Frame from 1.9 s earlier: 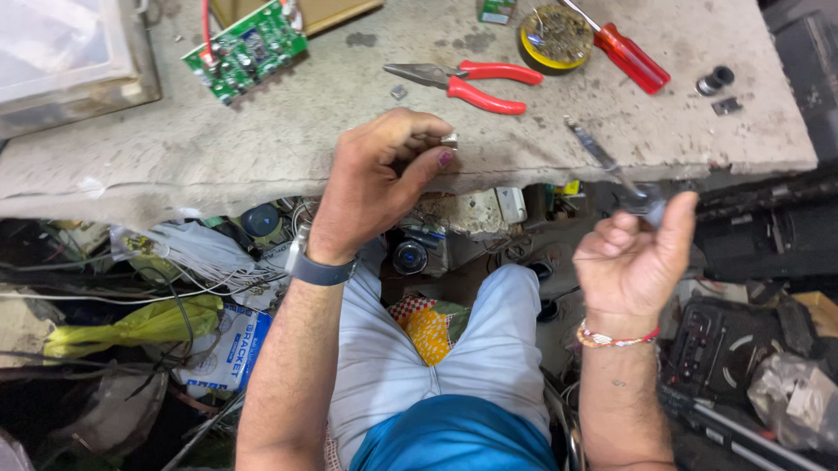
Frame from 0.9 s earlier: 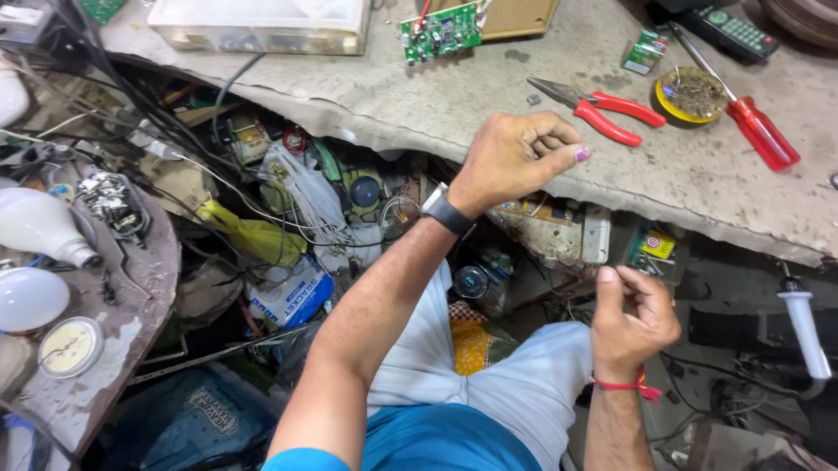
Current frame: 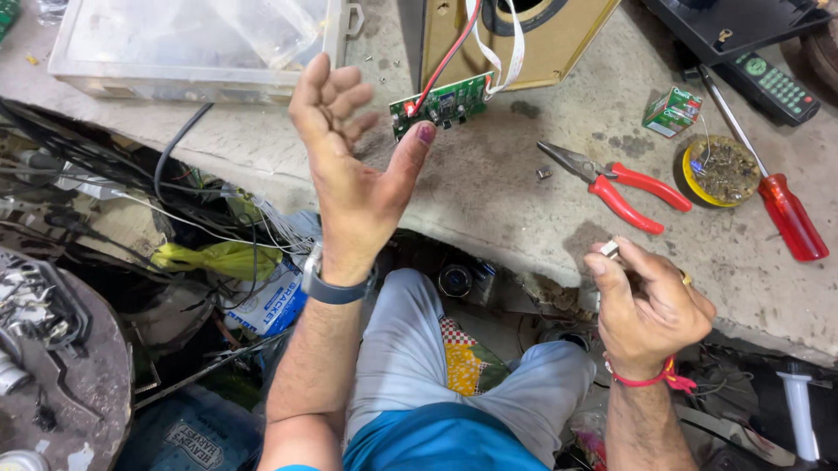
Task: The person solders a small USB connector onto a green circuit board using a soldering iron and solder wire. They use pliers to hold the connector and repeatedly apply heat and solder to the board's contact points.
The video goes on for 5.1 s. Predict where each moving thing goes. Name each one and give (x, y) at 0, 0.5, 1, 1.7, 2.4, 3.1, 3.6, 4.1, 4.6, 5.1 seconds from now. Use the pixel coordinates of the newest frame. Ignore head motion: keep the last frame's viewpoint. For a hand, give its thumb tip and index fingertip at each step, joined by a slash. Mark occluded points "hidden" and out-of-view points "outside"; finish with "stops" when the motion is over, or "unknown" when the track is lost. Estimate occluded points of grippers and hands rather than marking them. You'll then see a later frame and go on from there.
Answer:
small metal USB connector: (609, 249) hidden hidden (607, 209) (568, 160) (558, 159) (558, 162) (557, 163) (558, 161) (593, 188)
green circuit board: (440, 106) hidden hidden (495, 166) (519, 147) (510, 148) (509, 149) (505, 153) (507, 153) (486, 132)
left hand: (422, 138)/(338, 83) (384, 162)/(336, 111) (112, 216)/(98, 211) (499, 186)/(495, 153) (528, 166)/(532, 130) (538, 153)/(512, 136) (539, 160)/(517, 123) (541, 159)/(511, 134) (540, 161)/(512, 137) (506, 160)/(435, 111)
right hand: (599, 250)/(619, 243) (619, 253)/(637, 239) unknown

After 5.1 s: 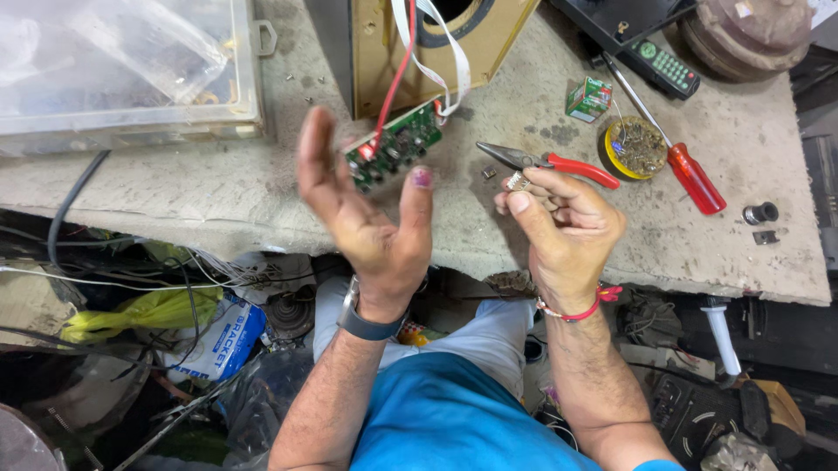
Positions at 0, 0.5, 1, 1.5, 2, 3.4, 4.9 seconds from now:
small metal USB connector: (516, 182) (507, 205) (502, 210) (502, 212) (506, 213) (506, 199) hidden
left hand: (422, 174)/(330, 135) (484, 229)/(489, 215) (485, 221)/(491, 214) (490, 219)/(495, 214) (487, 216)/(498, 213) (502, 227)/(494, 204) unknown
right hand: (517, 196)/(528, 171) (516, 218)/(521, 197) (515, 216)/(513, 195) (512, 218)/(512, 199) (519, 215)/(517, 197) (517, 208)/(518, 190) unknown

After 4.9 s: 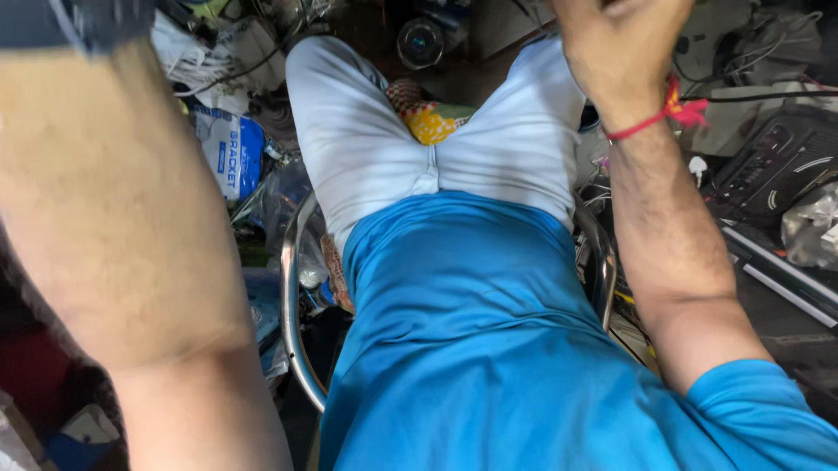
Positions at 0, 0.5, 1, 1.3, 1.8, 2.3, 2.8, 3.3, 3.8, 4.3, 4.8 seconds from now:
red-handled wire cutters: hidden hidden hidden hidden (445, 151) outside outside outside outside outside outside

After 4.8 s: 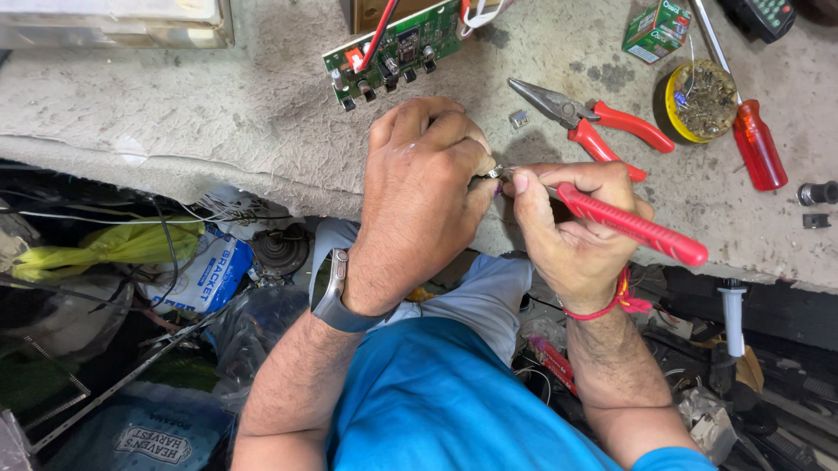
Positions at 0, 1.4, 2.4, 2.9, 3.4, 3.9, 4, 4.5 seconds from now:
small metal USB connector: (495, 171) (523, 177) (499, 106) (487, 70) (497, 79) (500, 77) (498, 78) (494, 81)
green circuit board: (393, 50) (393, 50) (421, 59) (412, 61) (428, 67) (430, 70) (429, 71) (426, 79)
red-handled wire cutters: (600, 212) (649, 99) stops
left hand: (489, 189)/(483, 165) (526, 201)/(523, 168) (444, 80)/(448, 49) (468, 98)/(451, 55) (483, 95)/(465, 61) (497, 106)/(480, 59) (495, 105)/(477, 61) (492, 107)/(476, 68)
right hand: (525, 174)/(554, 181) (525, 198)/(551, 180) (489, 88)/(516, 59) (486, 91)/(504, 64) (494, 105)/(514, 77) (505, 102)/(522, 76) (502, 101)/(520, 77) (500, 107)/(518, 86)

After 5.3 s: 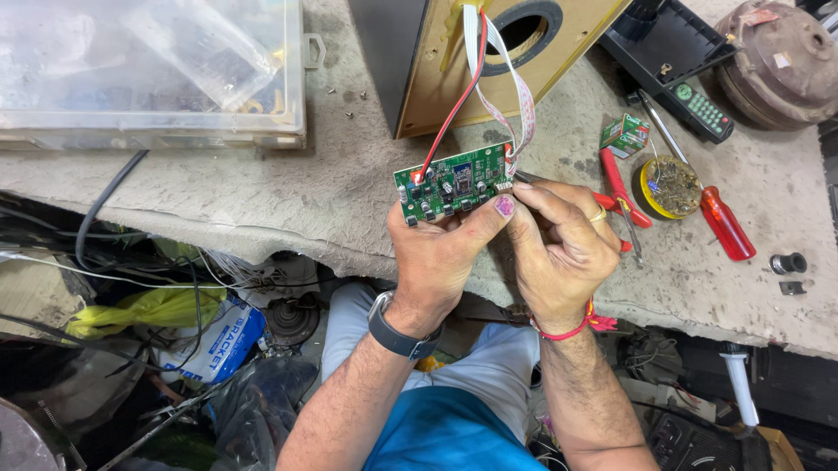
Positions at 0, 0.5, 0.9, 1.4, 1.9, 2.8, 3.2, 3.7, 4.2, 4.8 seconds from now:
small metal USB connector: (504, 186) (505, 185) (505, 186) (505, 189) (503, 188) (550, 191) (536, 181) (522, 180) stops
green circuit board: (454, 183) (453, 185) (455, 183) (452, 184) (453, 185) (463, 187) (472, 190) (473, 189) (473, 191) (480, 185)
left hand: (503, 206)/(491, 178) (504, 203)/(492, 179) (505, 206)/(492, 180) (503, 201)/(494, 180) (501, 200)/(493, 182) (494, 207)/(503, 177) (506, 211)/(520, 184) stops
right hand: (507, 203)/(521, 188) (507, 201)/(522, 187) (511, 202)/(522, 186) (508, 206)/(530, 188) (503, 211)/(525, 195) (570, 205)/(549, 196) (555, 198)/(532, 185) (522, 194)/(527, 177) (527, 192)/(536, 177) (526, 188)/(537, 176)

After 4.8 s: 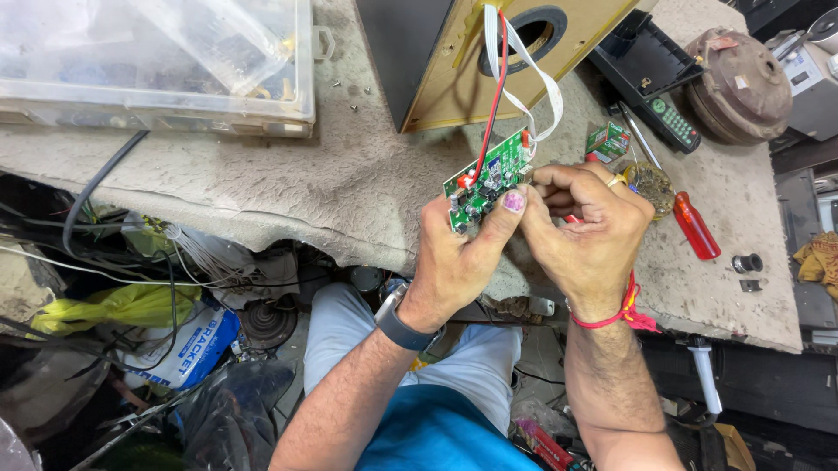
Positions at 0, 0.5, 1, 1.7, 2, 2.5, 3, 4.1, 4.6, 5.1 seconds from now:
green circuit board: (487, 179) (472, 185) (495, 183) (493, 181) (490, 181) (490, 182) (480, 178) (665, 78) (632, 65) (629, 71)
left hand: (516, 199)/(518, 186) (513, 192)/(512, 188) (505, 195)/(519, 189) (507, 192)/(519, 182) (499, 193)/(516, 185) (505, 195)/(514, 181) (476, 193)/(490, 200) (661, 133)/(582, 90) (633, 106)/(568, 83) (625, 115)/(565, 87)
right hand: (525, 186)/(536, 176) (519, 201)/(536, 183) (532, 193)/(543, 184) (530, 189)/(542, 179) (529, 188)/(539, 178) (522, 188)/(532, 178) (517, 190)/(531, 177) (602, 171)/(598, 138) (593, 152)/(589, 142) (592, 156)/(588, 152)

